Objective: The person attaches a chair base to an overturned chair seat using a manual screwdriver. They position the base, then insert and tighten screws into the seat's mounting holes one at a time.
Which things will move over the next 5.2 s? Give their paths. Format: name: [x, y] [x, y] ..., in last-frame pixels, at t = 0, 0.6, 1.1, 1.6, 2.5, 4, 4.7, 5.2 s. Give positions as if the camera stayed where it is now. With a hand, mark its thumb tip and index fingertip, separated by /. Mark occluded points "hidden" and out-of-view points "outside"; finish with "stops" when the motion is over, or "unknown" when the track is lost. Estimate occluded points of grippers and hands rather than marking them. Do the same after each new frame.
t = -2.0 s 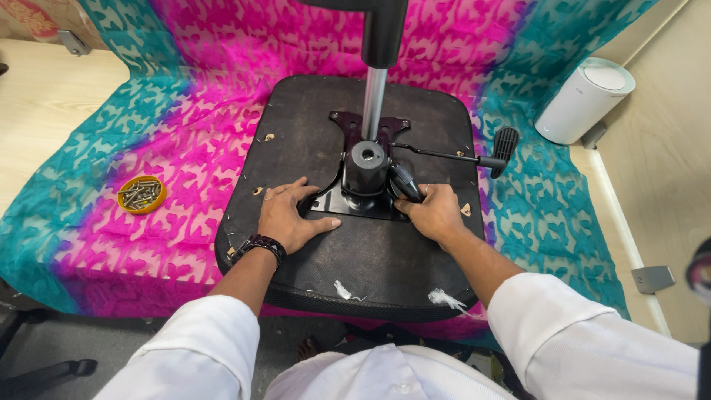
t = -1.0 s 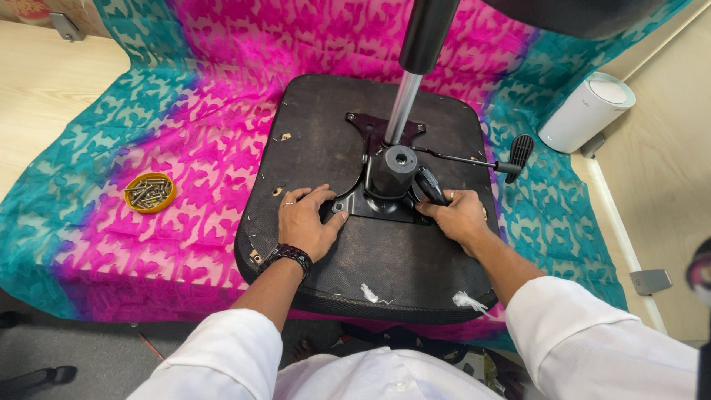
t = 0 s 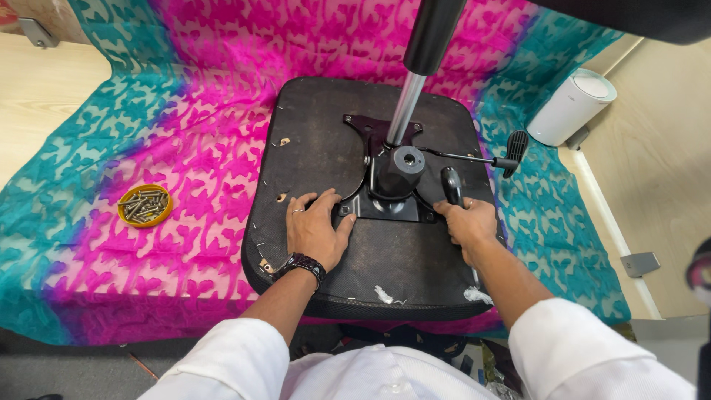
black-handled screwdriver: [455, 202] [418, 239] [418, 239] [361, 243] [285, 204] stops
left hand: [351, 219]/[338, 200] [349, 227]/[335, 200] [347, 244]/[336, 217] [331, 241]/[328, 226] [159, 221]/[152, 214] [133, 232]/[147, 222] [150, 221]/[153, 219] [157, 165]/[165, 160]
right hand: [436, 206]/[445, 216] [403, 244]/[419, 241] [404, 244]/[421, 235] [348, 254]/[359, 247] [268, 210]/[278, 206] stops

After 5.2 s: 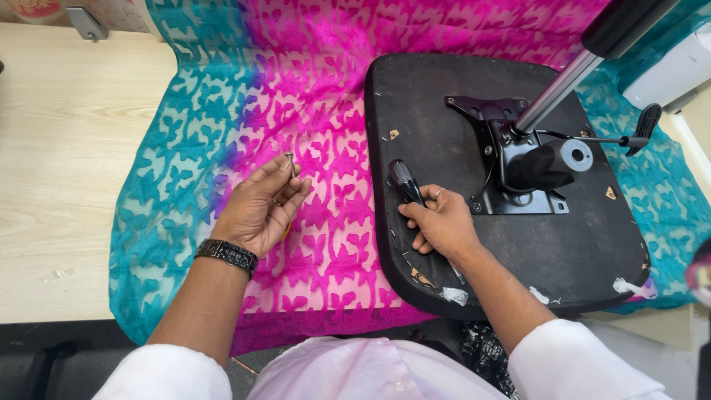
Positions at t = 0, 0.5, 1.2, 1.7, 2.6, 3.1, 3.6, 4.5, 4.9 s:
black-handled screwdriver: [418, 202] [415, 200] [416, 201] [416, 202] [521, 242] [541, 245] [484, 230] [441, 204] [490, 198]
small metal screw: [291, 162] hidden hidden [326, 164] [451, 200] [475, 217] [458, 238] [461, 219] [462, 211]
left hand: [284, 169]/[287, 162] [265, 231]/[264, 217] [276, 224]/[276, 219] [321, 170]/[317, 162] [458, 203]/[454, 194] [481, 222]/[468, 209] [461, 249]/[438, 190] [261, 208]/[257, 211] [406, 196]/[405, 198]
right hand: [403, 208]/[406, 204] [401, 208]/[404, 204] [403, 208]/[405, 204] [402, 208]/[404, 204] [508, 240]/[506, 242] [524, 236]/[530, 244] [467, 237]/[474, 246] [423, 214]/[426, 219] [470, 206]/[469, 212]

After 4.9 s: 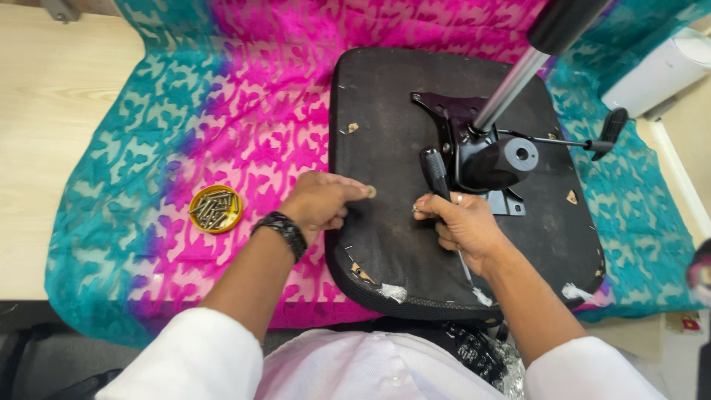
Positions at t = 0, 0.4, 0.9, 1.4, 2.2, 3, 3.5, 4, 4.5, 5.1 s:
black-handled screwdriver: [443, 197] [483, 229] [470, 205] [464, 200] [451, 183] [462, 169] [496, 148] [486, 140] [489, 134] [488, 128]
small metal screw: [416, 209] [454, 228] [441, 208] [434, 201] [429, 201] [432, 197] stops
small metal washer: [370, 191] [428, 204] [428, 205] [428, 202] [426, 203] hidden hidden hidden hidden hidden
left hand: [360, 192]/[361, 194] [423, 198]/[418, 199] [426, 201]/[415, 202] [425, 199]/[416, 200] [424, 199]/[416, 200] [432, 203]/[425, 196] stops
right hand: [423, 205]/[423, 210] [460, 231]/[458, 235] [447, 210]/[445, 215] [443, 204]/[440, 203] [437, 198]/[440, 203] [450, 180]/[452, 179] [472, 148]/[488, 145] [462, 146]/[478, 130] [466, 144]/[554, 65] [464, 132]/[506, 84]

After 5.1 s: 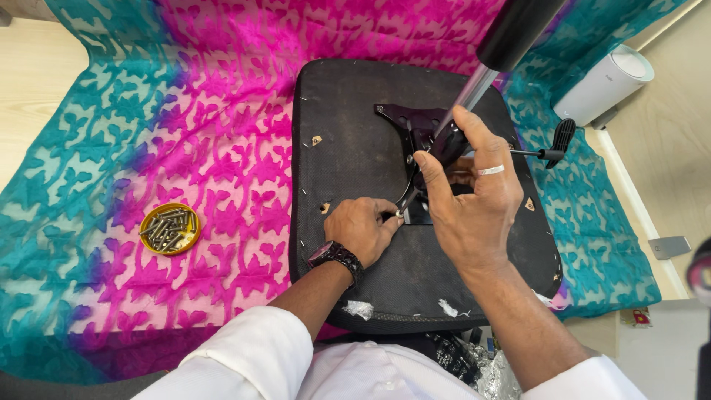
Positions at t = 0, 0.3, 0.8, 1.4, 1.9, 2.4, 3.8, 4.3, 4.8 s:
black-handled screwdriver: [440, 154] [432, 154] [453, 160] [457, 160] [455, 157] [456, 156] [450, 152] [455, 154] [449, 159]
right hand: [418, 157]/[455, 113] [421, 161]/[442, 115] [441, 156]/[473, 120] [441, 154]/[481, 130] [444, 159]/[479, 129] [442, 156]/[477, 129] [436, 152]/[469, 124] [450, 152]/[484, 128] [431, 153]/[470, 127]

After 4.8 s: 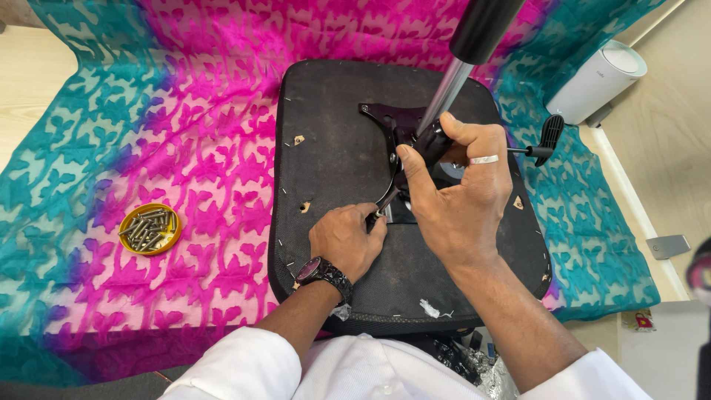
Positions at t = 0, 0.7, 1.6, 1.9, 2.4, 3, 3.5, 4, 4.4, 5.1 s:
right hand: [406, 147]/[442, 120] [403, 144]/[434, 120] [413, 146]/[443, 124] [411, 151]/[439, 123] [400, 147]/[430, 118] [399, 145]/[426, 118] [407, 142]/[434, 114] [398, 156]/[423, 127] [396, 154]/[420, 128] [404, 156]/[431, 129]

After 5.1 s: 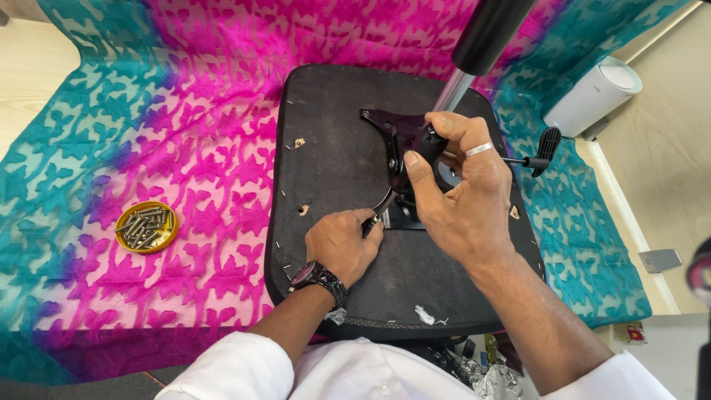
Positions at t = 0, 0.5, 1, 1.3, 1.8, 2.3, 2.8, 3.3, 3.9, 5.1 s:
black-handled screwdriver: [421, 152] [422, 158] [419, 172] [419, 164] [419, 165] [418, 151] [424, 149] [412, 149] [421, 152] [401, 155]
right hand: [406, 159]/[433, 133] [413, 164]/[439, 137] [399, 166]/[436, 145] [407, 168]/[438, 145] [398, 158]/[437, 138] [396, 144]/[432, 130] [410, 144]/[441, 122] [390, 146]/[421, 120] [406, 146]/[437, 123] [395, 162]/[412, 123]

